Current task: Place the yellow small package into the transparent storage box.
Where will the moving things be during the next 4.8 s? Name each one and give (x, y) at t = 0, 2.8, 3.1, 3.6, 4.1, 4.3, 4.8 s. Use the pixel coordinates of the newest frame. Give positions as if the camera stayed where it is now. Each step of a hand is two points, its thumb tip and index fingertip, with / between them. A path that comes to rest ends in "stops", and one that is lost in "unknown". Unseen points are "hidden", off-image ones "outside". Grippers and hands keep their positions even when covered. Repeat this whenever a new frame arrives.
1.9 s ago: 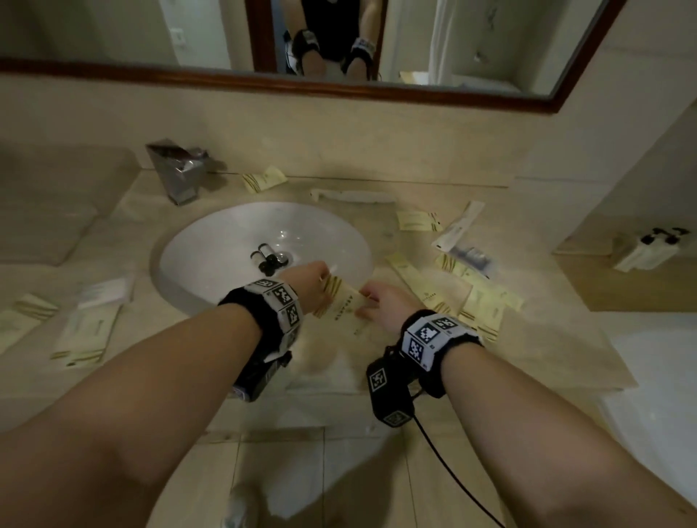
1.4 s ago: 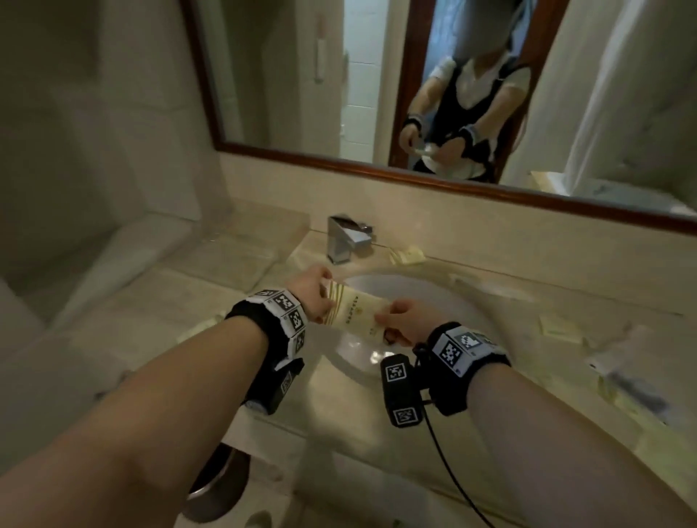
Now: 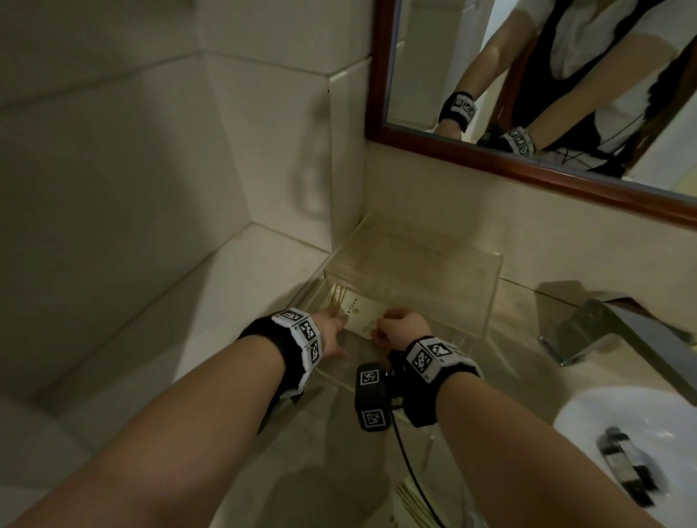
small yellow striped packet: (405, 509) (396, 516) (401, 464) (394, 360) (370, 329) (367, 319) (360, 310)
left hand: (347, 350)/(345, 309) outside/(345, 494) (367, 462)/(361, 430) (370, 376)/(364, 333) (344, 339)/(346, 313) (352, 329)/(347, 303) (350, 322)/(344, 294)
right hand: (375, 322)/(377, 317) (415, 521)/(421, 495) (431, 453)/(446, 474) (411, 369)/(418, 391) (382, 340)/(378, 347) (381, 332)/(376, 339) (374, 320)/(379, 321)

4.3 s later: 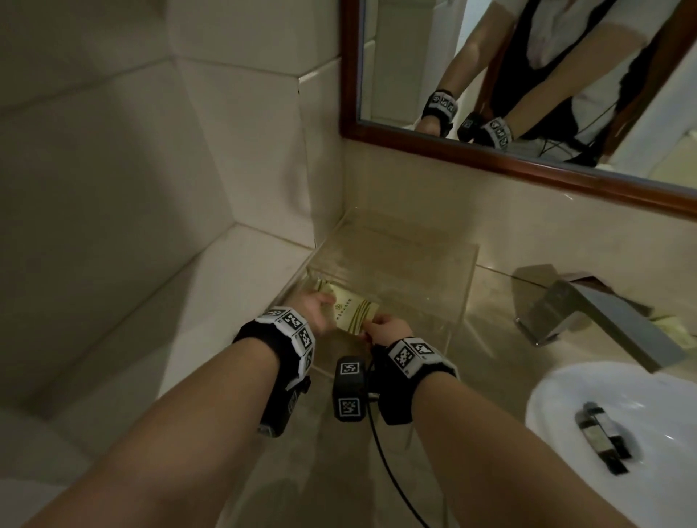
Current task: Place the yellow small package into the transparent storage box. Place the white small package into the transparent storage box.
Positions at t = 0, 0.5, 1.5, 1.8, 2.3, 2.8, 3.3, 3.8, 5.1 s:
small yellow striped packet: (350, 310) (343, 302) (335, 299) (335, 299) (335, 299) (335, 299) (335, 299) (335, 299) hidden
small yellow striped packet: outside outside outside outside outside outside outside (409, 390) (349, 303)
left hand: (335, 320)/(330, 296) (333, 313)/(327, 287) (408, 384)/(386, 334) (494, 468)/(475, 415) outside/(442, 520) outside outside (395, 404)/(392, 386) (331, 307)/(335, 283)
right hand: (363, 322)/(360, 329) (357, 311)/(361, 312) (475, 369)/(483, 380) (572, 452)/(591, 474) outside outside outside (442, 413)/(445, 415) (358, 323)/(344, 314)

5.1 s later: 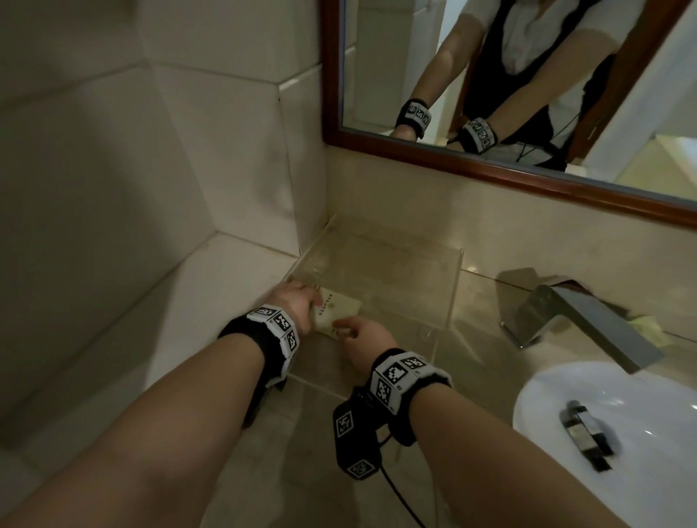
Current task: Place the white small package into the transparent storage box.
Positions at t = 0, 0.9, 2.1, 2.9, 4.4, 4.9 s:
small yellow striped packet: (648, 330) (648, 330) (625, 331) outside (339, 324) (337, 313)
left hand: (317, 316)/(322, 292) (570, 404)/(560, 383) (650, 389)/(618, 332) outside (308, 322)/(309, 315) (312, 325)/(308, 297)
right hand: (345, 333)/(331, 323) (599, 418)/(574, 408) (668, 345)/(662, 334) outside (358, 362)/(367, 366) (349, 329)/(351, 326)

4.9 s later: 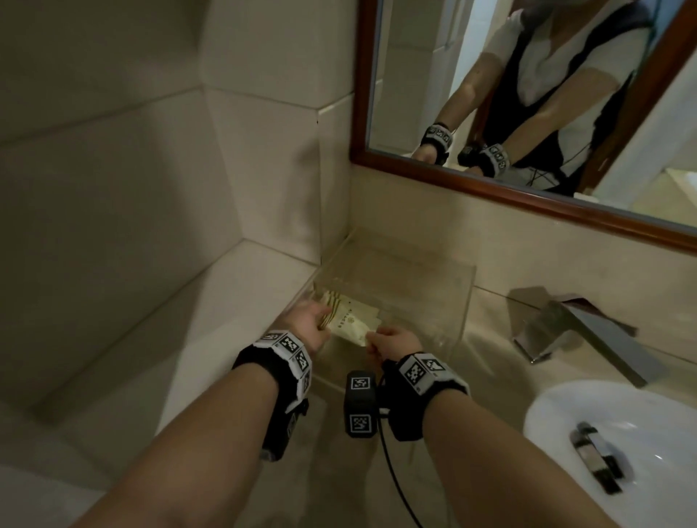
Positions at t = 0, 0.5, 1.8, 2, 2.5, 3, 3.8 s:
small yellow striped packet: (352, 322) (351, 312) (330, 306) stops
left hand: (332, 329)/(328, 303) (334, 324)/(329, 291) (461, 329)/(452, 312) (544, 346)/(530, 329) outside outside outside
right hand: (367, 336)/(368, 334) (365, 320)/(368, 325) (473, 332)/(476, 350) (548, 349)/(552, 370) outside outside outside

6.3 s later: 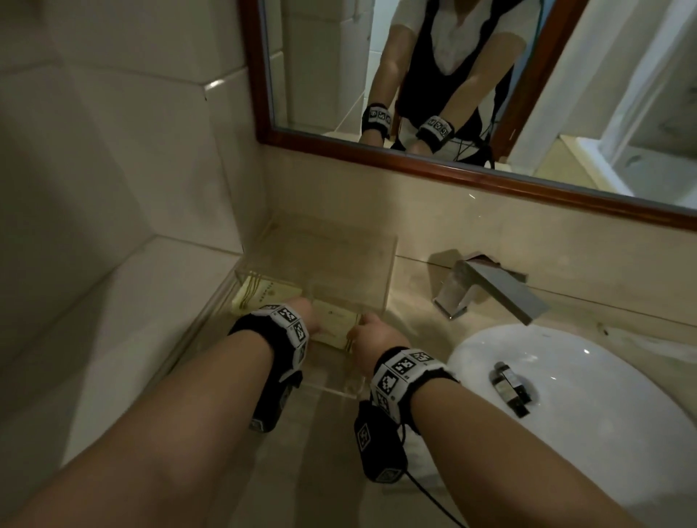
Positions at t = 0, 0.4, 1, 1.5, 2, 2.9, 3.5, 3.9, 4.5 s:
small yellow striped packet: (333, 324) (345, 330) (365, 339) (365, 339) (365, 339) (365, 339) (365, 339) (365, 339) hidden
small yellow striped packet: outside outside outside outside outside outside outside (680, 437) (346, 378)

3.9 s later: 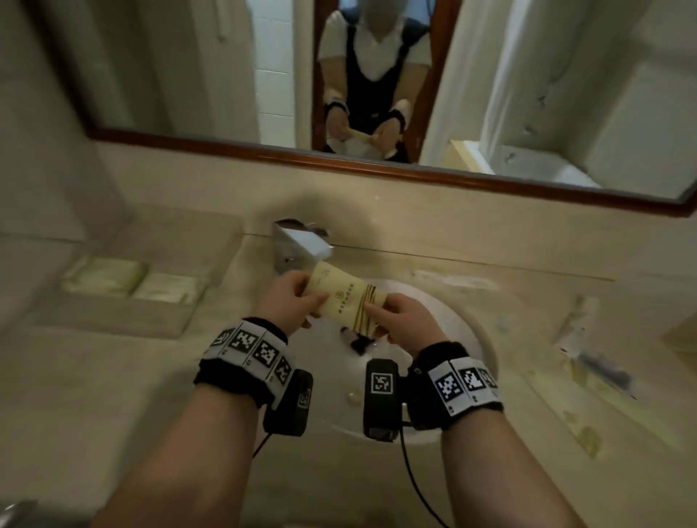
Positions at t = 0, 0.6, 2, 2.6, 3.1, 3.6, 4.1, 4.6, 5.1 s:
small yellow striped packet: (345, 298) (149, 301) (189, 290) (192, 289) (192, 287) stops
small white translucent packet: hidden (181, 359) hidden hidden hidden (226, 376) (222, 379) (186, 312) (170, 286)
left hand: (325, 289)/(322, 282) (107, 296)/(110, 290) (150, 288)/(144, 287) (158, 286)/(152, 289) (155, 285)/(152, 276) (178, 333)/(180, 330) (191, 375)/(186, 359) (160, 315)/(161, 313) (146, 291)/(151, 288)
right hand: (363, 303)/(361, 307) (163, 304)/(152, 303) (167, 317)/(165, 301) (168, 319)/(168, 306) (187, 307)/(192, 293) (246, 388)/(240, 350) (232, 387)/(239, 361) (192, 319)/(204, 296) (179, 299)/(176, 290)

